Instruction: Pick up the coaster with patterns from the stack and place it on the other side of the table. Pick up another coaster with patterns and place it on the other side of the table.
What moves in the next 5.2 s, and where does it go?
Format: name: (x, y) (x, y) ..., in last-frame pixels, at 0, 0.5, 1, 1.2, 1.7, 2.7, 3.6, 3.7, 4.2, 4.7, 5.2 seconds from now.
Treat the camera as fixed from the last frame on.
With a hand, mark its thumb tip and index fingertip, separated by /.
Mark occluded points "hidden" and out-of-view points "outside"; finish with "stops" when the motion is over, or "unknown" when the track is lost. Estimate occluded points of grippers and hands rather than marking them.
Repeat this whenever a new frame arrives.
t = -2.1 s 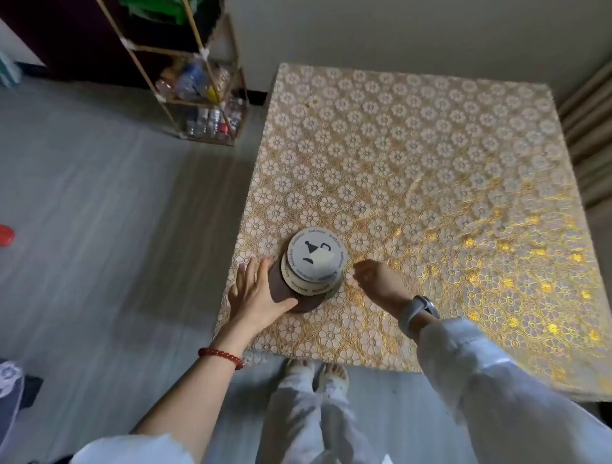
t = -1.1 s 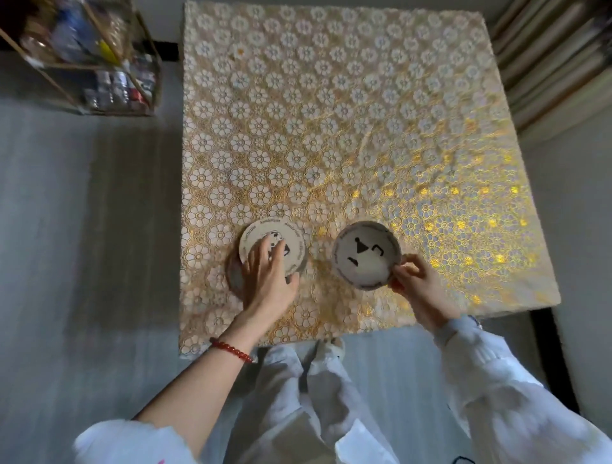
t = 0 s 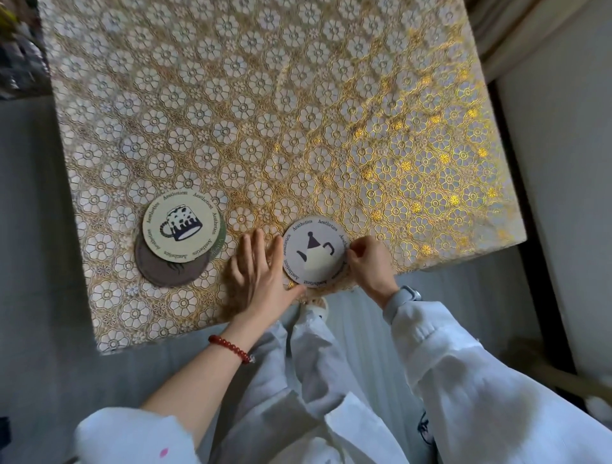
cream mug coaster: (181, 226) (181, 226) (181, 226) (181, 226) (182, 226) (290, 222) outside outside outside (445, 28) (438, 59)
left hand: (306, 286)/(277, 232) (308, 287)/(281, 233) (307, 283)/(280, 231) (246, 260)/(234, 232) (174, 280)/(114, 243) (276, 202)/(277, 189) (592, 147)/(567, 129) (574, 124)/(550, 106) outside (451, 91)/(419, 113) (446, 99)/(419, 113)
right hand: (353, 253)/(348, 258) (356, 257)/(353, 252) (356, 246)/(359, 241) (307, 234)/(312, 222) (207, 222)/(224, 218) (302, 189)/(307, 158) outside outside outside outside/(435, 7) (435, 31)/(422, 38)

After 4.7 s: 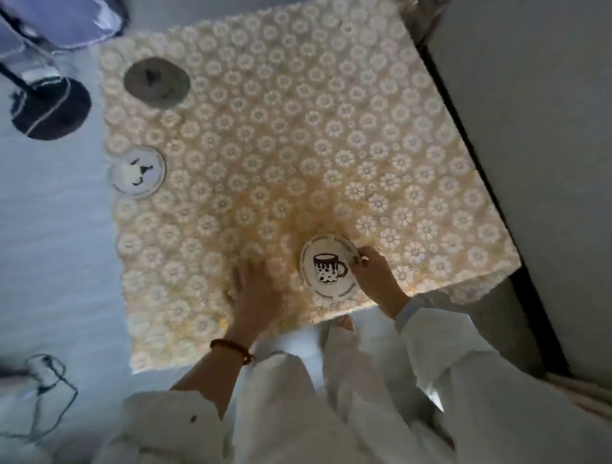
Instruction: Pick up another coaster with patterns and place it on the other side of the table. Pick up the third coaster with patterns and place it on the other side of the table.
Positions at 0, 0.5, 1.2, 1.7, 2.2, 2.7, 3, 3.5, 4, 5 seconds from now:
cream mug coaster: (331, 267) (321, 278) stops
left hand: (282, 287)/(260, 257) (282, 288)/(260, 257) (285, 285)/(271, 258) (311, 304)/(288, 269) (312, 305)/(289, 271) (398, 229)/(384, 210) (523, 197)/(502, 184) (510, 118)/(488, 110) (358, 80)/(334, 84) (217, 126)/(194, 142)
right hand: (350, 255)/(350, 255) (340, 267)/(340, 261) (343, 265)/(342, 251) (346, 265)/(337, 247) (344, 266)/(341, 245) (466, 231)/(453, 229) (586, 199)/(575, 207) (578, 105)/(567, 116) (407, 26)/(402, 41) (136, 80)/(118, 68)

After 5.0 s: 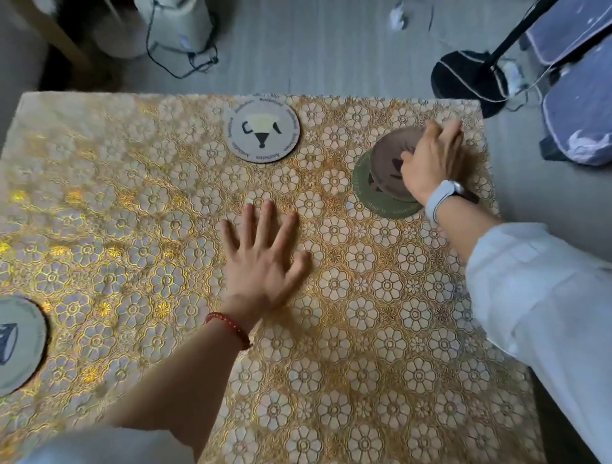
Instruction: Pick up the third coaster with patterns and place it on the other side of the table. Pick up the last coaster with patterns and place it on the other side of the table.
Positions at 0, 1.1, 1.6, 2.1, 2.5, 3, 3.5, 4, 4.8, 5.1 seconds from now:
brown coffee cup coaster: (405, 164) outside outside outside outside outside outside stops
green teapot coaster: (379, 191) (379, 191) (379, 191) (379, 191) (379, 191) (379, 191) (379, 191) (391, 181) (401, 274) outside
left hand: (305, 247)/(291, 209) outside outside outside outside outside (301, 459)/(282, 395) (375, 300)/(331, 254) (339, 380)/(307, 335) outside
right hand: (409, 152)/(428, 131) outside outside outside outside outside (398, 452)/(385, 436) (403, 202)/(418, 203) (438, 277)/(428, 263) outside

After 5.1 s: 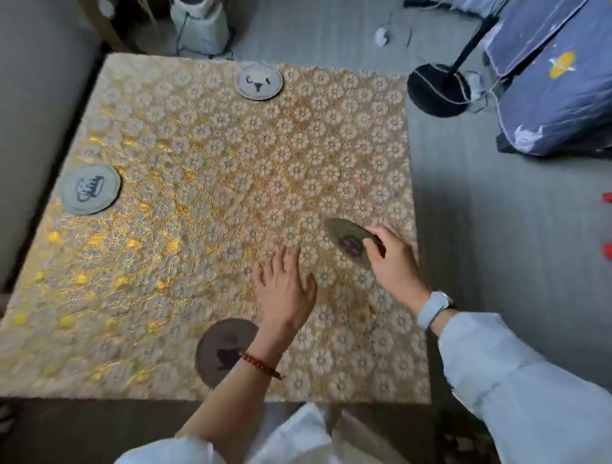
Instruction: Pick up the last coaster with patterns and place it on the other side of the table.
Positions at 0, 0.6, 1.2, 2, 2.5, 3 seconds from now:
green teapot coaster: (353, 242) (450, 253) (482, 177) (396, 183) (381, 204) (379, 205)
left hand: (310, 268)/(294, 241) (403, 262)/(383, 239) (441, 205)/(415, 191) (373, 236)/(346, 237) (399, 222)/(371, 232) (401, 215)/(369, 232)
right hand: (365, 233)/(361, 223) (468, 244)/(456, 240) (492, 158)/(477, 164) (380, 167)/(371, 176) (361, 194)/(355, 202) (363, 195)/(346, 200)

